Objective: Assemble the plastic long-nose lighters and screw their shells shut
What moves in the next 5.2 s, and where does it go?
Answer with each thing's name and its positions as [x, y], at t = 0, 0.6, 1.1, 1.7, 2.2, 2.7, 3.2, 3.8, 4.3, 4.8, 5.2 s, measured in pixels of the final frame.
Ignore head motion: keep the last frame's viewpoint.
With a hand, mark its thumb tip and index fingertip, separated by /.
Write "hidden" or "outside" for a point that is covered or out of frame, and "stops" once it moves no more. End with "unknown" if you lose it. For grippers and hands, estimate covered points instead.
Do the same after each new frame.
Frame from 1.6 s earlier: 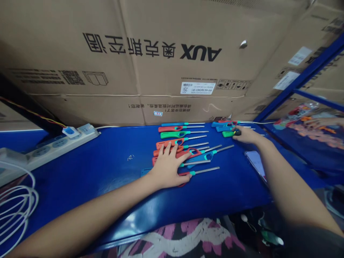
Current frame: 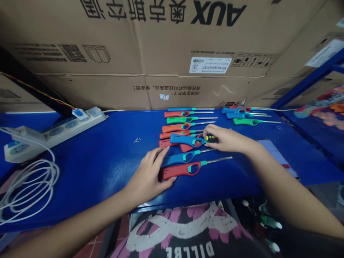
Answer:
black and yellow screwdriver: [212, 138] [205, 138] [215, 136] [195, 135] [196, 134] [180, 152] [165, 163] [166, 169] [165, 161] [169, 163] [168, 162]
red long-nose lighter: [189, 169] [189, 172] [189, 172] [187, 173] [188, 173] [179, 175] [170, 180] [169, 178] stops
blue long-nose lighter: [184, 158] [183, 160] [183, 160] [180, 161] [181, 160] [169, 164] hidden hidden hidden hidden hidden
blue long-nose lighter: [193, 142] [190, 146] [185, 150] [182, 148] [182, 149] [164, 156] hidden hidden hidden hidden hidden
orange-red long-nose lighter: [188, 148] [193, 144] [198, 141] [181, 132] [169, 136] stops
left hand: [173, 175]/[171, 147] [174, 150]/[176, 143] [168, 155]/[168, 149] [174, 178]/[174, 144] [174, 182]/[181, 153] [173, 181]/[177, 165] [173, 180]/[177, 161] [173, 179]/[175, 167] [174, 175]/[175, 163] [170, 177]/[174, 167] [170, 177]/[173, 169]
right hand: [207, 144]/[205, 139] [201, 149]/[200, 140] [205, 144]/[210, 141] [189, 138]/[188, 138] [185, 136]/[184, 137] [168, 152]/[169, 150] [153, 165]/[160, 159] [159, 173]/[162, 167] [156, 164]/[166, 163] [159, 164]/[163, 163] [164, 165]/[155, 161]

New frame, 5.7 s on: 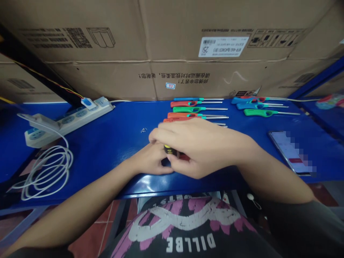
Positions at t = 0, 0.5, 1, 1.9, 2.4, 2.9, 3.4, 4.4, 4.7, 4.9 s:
black and yellow screwdriver: [171, 150] [173, 149] [175, 148] [179, 152] [174, 149] [176, 149] [178, 150] [179, 147] [179, 149] [182, 150]
red long-nose lighter: [183, 158] [180, 162] [177, 163] [185, 156] [184, 157] [186, 158] stops
right hand: [169, 153]/[166, 148] [169, 141]/[174, 143] [172, 148]/[164, 143] [171, 151]/[170, 147] [169, 150]/[168, 144] [173, 153]/[169, 148] [174, 153]/[162, 143] [176, 150]/[160, 139] [176, 151]/[157, 138] [178, 151]/[162, 141]

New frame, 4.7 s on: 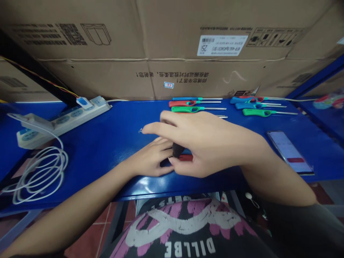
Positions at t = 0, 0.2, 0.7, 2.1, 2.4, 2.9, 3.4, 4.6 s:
black and yellow screwdriver: [177, 150] [180, 151] [186, 145] [202, 133] [200, 133] [200, 132] [199, 134] [175, 131]
red long-nose lighter: [185, 158] [186, 158] [183, 162] [200, 161] [200, 161] [198, 161] [194, 165] [194, 165]
left hand: [175, 166]/[181, 159] [176, 166]/[179, 161] [177, 168]/[178, 160] [182, 164]/[179, 163] [183, 163]/[179, 160] [180, 154]/[175, 154] [141, 121]/[138, 127] [173, 159]/[175, 149]
right hand: [174, 152]/[155, 138] [176, 152]/[160, 142] [178, 145]/[180, 145] [200, 137]/[207, 140] [198, 137]/[207, 141] [196, 137]/[203, 140] [194, 138]/[200, 139] [166, 135]/[177, 134]

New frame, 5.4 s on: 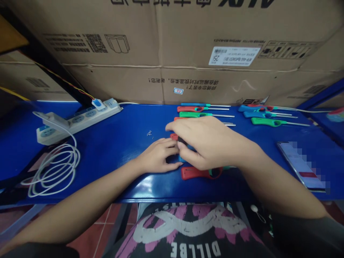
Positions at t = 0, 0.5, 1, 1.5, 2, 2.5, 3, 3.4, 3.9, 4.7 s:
black and yellow screwdriver: [184, 143] [183, 145] [185, 144] [191, 145] [187, 146] [189, 145] [186, 144] [189, 145] [188, 144] [187, 149]
right hand: [177, 143]/[175, 138] [177, 147]/[175, 142] [179, 145]/[178, 140] [183, 146]/[181, 143] [179, 146]/[177, 141] [182, 147]/[179, 137] [183, 149]/[175, 138] [184, 149]/[183, 143] [183, 147]/[183, 141] [187, 152]/[186, 151]

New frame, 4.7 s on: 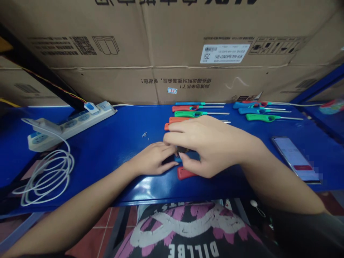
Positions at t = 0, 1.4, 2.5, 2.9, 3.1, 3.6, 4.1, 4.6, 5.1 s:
black and yellow screwdriver: [180, 149] [181, 144] [186, 145] [200, 134] [203, 133] [208, 130] [220, 162] [217, 165] [229, 142]
red long-nose lighter: [188, 173] [188, 173] [188, 173] [188, 173] [188, 173] [188, 173] [203, 172] [201, 170] [205, 149]
blue long-nose lighter: [179, 160] [181, 159] [181, 159] [198, 158] [201, 157] [203, 158] [197, 158] [197, 157] [202, 132]
left hand: [177, 163]/[178, 158] [177, 164]/[177, 159] [177, 164]/[178, 158] [179, 160]/[180, 159] [179, 159]/[180, 157] [183, 158]/[176, 158] [150, 129]/[146, 132] [150, 142]/[147, 130] [149, 138]/[149, 128]
right hand: [179, 153]/[179, 151] [180, 148]/[165, 132] [181, 150]/[168, 139] [191, 137]/[197, 139] [198, 135]/[206, 137] [202, 134]/[213, 136] [217, 161]/[209, 160] [213, 164]/[211, 164] [220, 144]/[218, 144]

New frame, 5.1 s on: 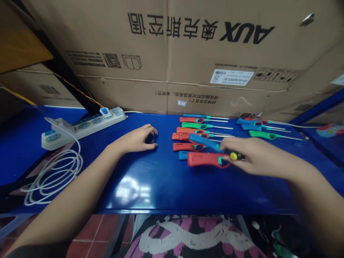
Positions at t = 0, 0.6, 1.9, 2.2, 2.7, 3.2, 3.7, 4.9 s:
black and yellow screwdriver: [236, 156] [212, 110] [187, 135] [185, 136] [188, 144] [188, 144] [185, 139] [184, 137]
red long-nose lighter: [214, 161] [199, 121] [202, 119] stops
blue long-nose lighter: [211, 144] [200, 116] [204, 116] stops
blue long-nose lighter: [184, 155] [202, 157] [183, 161] [183, 161] stops
left hand: [158, 145]/[158, 136] [184, 160]/[185, 149] [182, 162]/[187, 153] [183, 163]/[187, 154] [184, 162]/[185, 157] [182, 162]/[186, 155] [182, 163]/[183, 157] [182, 162]/[182, 156]
right hand: [228, 157]/[226, 157] [204, 110]/[201, 114] [176, 129]/[182, 138] [174, 130]/[181, 137] [180, 141]/[183, 144] [178, 143]/[183, 143] [183, 142]/[179, 136] [182, 138]/[179, 134]

